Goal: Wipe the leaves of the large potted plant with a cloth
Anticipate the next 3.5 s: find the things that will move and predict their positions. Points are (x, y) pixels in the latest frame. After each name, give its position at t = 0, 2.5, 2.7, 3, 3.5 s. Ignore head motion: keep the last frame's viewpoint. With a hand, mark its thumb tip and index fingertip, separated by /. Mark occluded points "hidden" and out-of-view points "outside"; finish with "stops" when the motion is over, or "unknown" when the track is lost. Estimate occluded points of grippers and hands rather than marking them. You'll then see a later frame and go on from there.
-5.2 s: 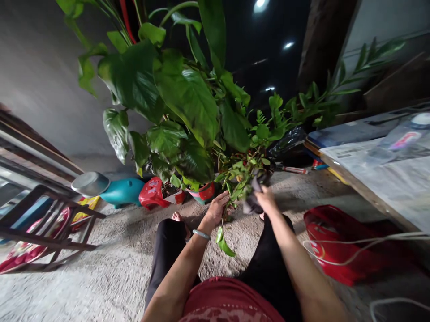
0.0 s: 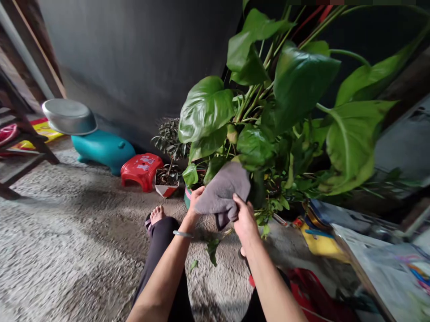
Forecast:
gray and yellow cloth: (225, 192) (284, 165) (272, 174) (283, 190) (262, 253)
left hand: (214, 189)/(204, 195) (220, 169)/(219, 171) (231, 162)/(230, 168) unknown
right hand: (234, 197)/(234, 198) (300, 178)/(295, 167) (285, 183)/(285, 180) (304, 198)/(299, 189) (275, 250)/(273, 251)

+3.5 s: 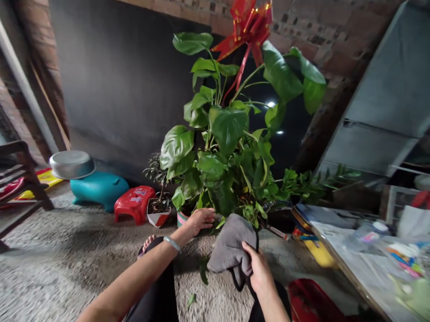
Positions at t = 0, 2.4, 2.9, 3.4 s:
gray and yellow cloth: (233, 248) (305, 182) (311, 196) (308, 175)
left hand: (216, 209)/(214, 211) (313, 200)/(293, 171) (308, 193)/(309, 174) (303, 181)/(302, 165)
right hand: (242, 242)/(243, 246) (276, 199)/(268, 203) (264, 211)/(254, 209) (269, 209)/(252, 212)

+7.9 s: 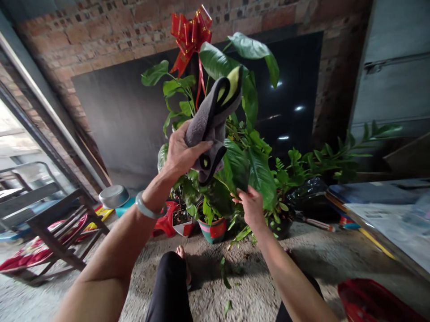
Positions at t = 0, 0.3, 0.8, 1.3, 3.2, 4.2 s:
gray and yellow cloth: (214, 121) (217, 196) (215, 229) (193, 175) (220, 225) (237, 197)
left hand: (211, 149)/(209, 132) (211, 196)/(216, 181) (209, 229)/(219, 215) (191, 178)/(193, 173) (210, 226)/(216, 213) (236, 198)/(236, 186)
right hand: (235, 187)/(236, 189) (240, 190)/(242, 190) (253, 189)/(256, 187) (227, 203)/(231, 205) unknown

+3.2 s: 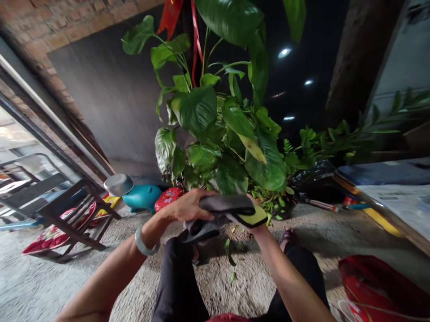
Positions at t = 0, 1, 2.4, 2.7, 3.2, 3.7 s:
gray and yellow cloth: (225, 214) (244, 184) (242, 212) (241, 171) (205, 166) (216, 195)
left hand: (214, 215)/(220, 202) (243, 186)/(241, 172) (238, 212)/(244, 197) (237, 183)/(236, 165) (202, 175)/(199, 158) (206, 201)/(213, 185)

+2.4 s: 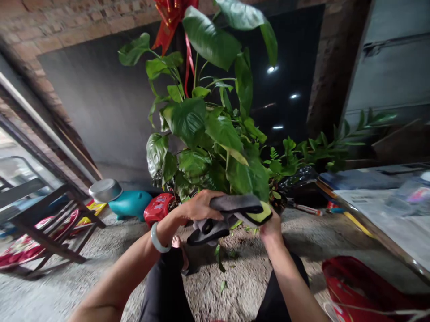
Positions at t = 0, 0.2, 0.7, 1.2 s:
gray and yellow cloth: (228, 216) (228, 176) (195, 171) (204, 199)
left hand: (224, 215)/(231, 201) (224, 188)/(224, 170) (191, 179)/(189, 164) (194, 205)/(201, 190)
right hand: (254, 204)/(258, 207) (248, 207)/(253, 209) (254, 205)/(262, 206) (258, 202)/(267, 204)

